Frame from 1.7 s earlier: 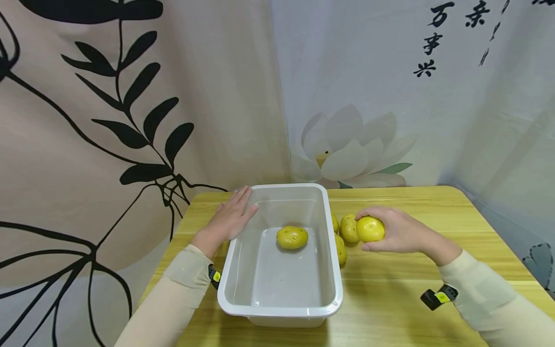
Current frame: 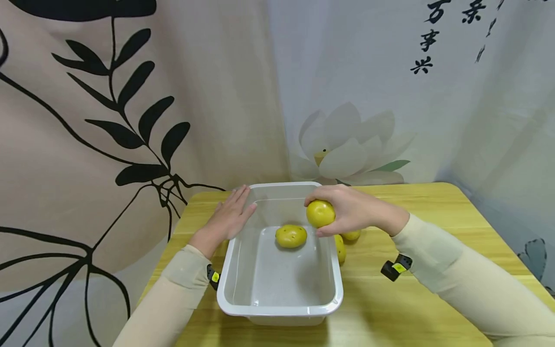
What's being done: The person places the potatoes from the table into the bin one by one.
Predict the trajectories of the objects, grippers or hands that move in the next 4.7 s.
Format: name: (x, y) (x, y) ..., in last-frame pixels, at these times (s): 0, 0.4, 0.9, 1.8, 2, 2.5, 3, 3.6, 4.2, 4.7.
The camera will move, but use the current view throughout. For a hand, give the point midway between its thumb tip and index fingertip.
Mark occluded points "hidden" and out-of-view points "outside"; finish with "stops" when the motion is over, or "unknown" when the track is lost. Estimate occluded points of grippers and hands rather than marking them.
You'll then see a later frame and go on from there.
yellow potato: (321, 214) (303, 213) (287, 215) (266, 233) (261, 237) (254, 246) (259, 255) (262, 259) (263, 260) (268, 277)
right hand: (306, 221) (290, 221) (274, 222) (256, 243) (253, 248) (244, 257) (250, 266) stops

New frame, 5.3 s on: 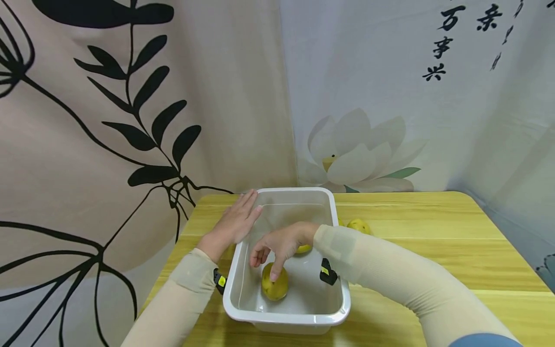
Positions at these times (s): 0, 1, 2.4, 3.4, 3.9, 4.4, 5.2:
right hand: (257, 273) (254, 264) (278, 246) (336, 205) (354, 198) (352, 202) (344, 219)

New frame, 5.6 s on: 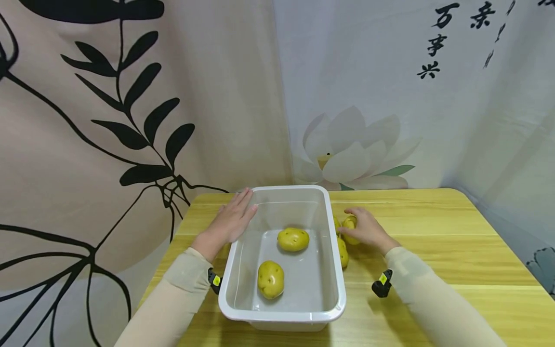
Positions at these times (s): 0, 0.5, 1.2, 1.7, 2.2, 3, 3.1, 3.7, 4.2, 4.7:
yellow potato: (352, 229) (351, 228) (354, 227) (352, 228) (356, 232) (367, 242) (367, 242) (370, 241) (369, 238) (367, 234)
right hand: (336, 220) (336, 220) (344, 225) (341, 229) (344, 231) (355, 240) (356, 240) (357, 239) (356, 236) (354, 232)

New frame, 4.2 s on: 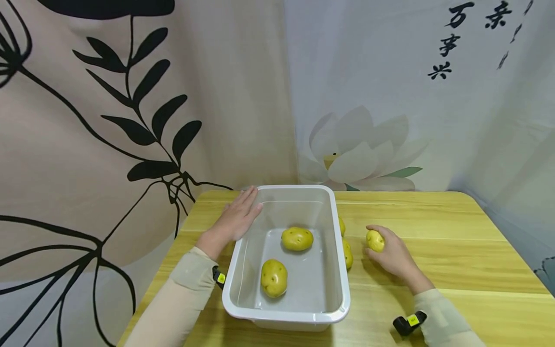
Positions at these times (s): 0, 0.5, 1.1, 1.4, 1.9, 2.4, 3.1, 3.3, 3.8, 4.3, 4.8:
yellow potato: (376, 241) (373, 236) (372, 231) (370, 227) (364, 221) (352, 215) (326, 209) (319, 208) (300, 213) (285, 218) (276, 225)
right hand: (361, 237) (359, 233) (355, 227) (353, 223) (346, 218) (333, 213) (309, 210) (301, 210) (285, 219) (272, 228) (262, 232)

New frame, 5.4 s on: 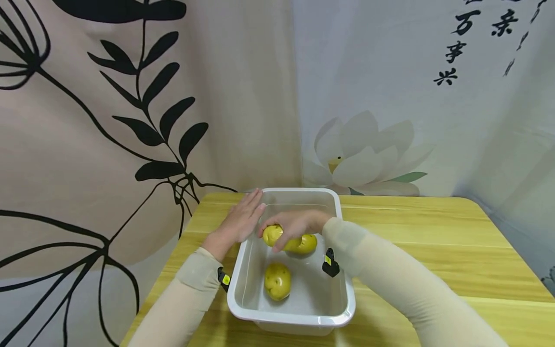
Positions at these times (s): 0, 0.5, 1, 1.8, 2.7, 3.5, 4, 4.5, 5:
yellow potato: (278, 237) (284, 250) (287, 257) (307, 299) stops
right hand: (261, 244) (265, 255) (269, 261) (267, 260) (267, 258) (270, 251) (283, 247) (306, 234) (342, 219)

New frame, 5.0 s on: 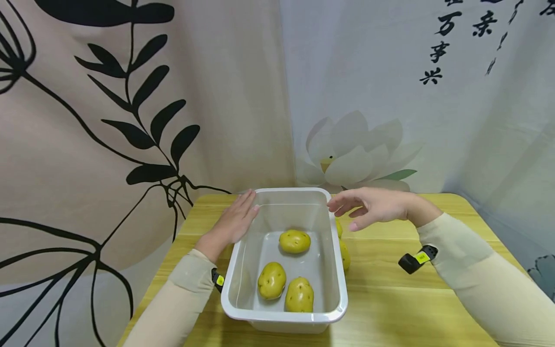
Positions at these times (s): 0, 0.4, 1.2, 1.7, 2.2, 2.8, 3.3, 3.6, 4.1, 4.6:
yellow potato: (345, 256) (345, 256) (345, 256) (346, 255) (348, 256) (365, 257) (368, 256) (361, 254) stops
right hand: (333, 217) (351, 222) (336, 244) (329, 247) (331, 248) (355, 250) (357, 249) (348, 249) (342, 254) (343, 254)

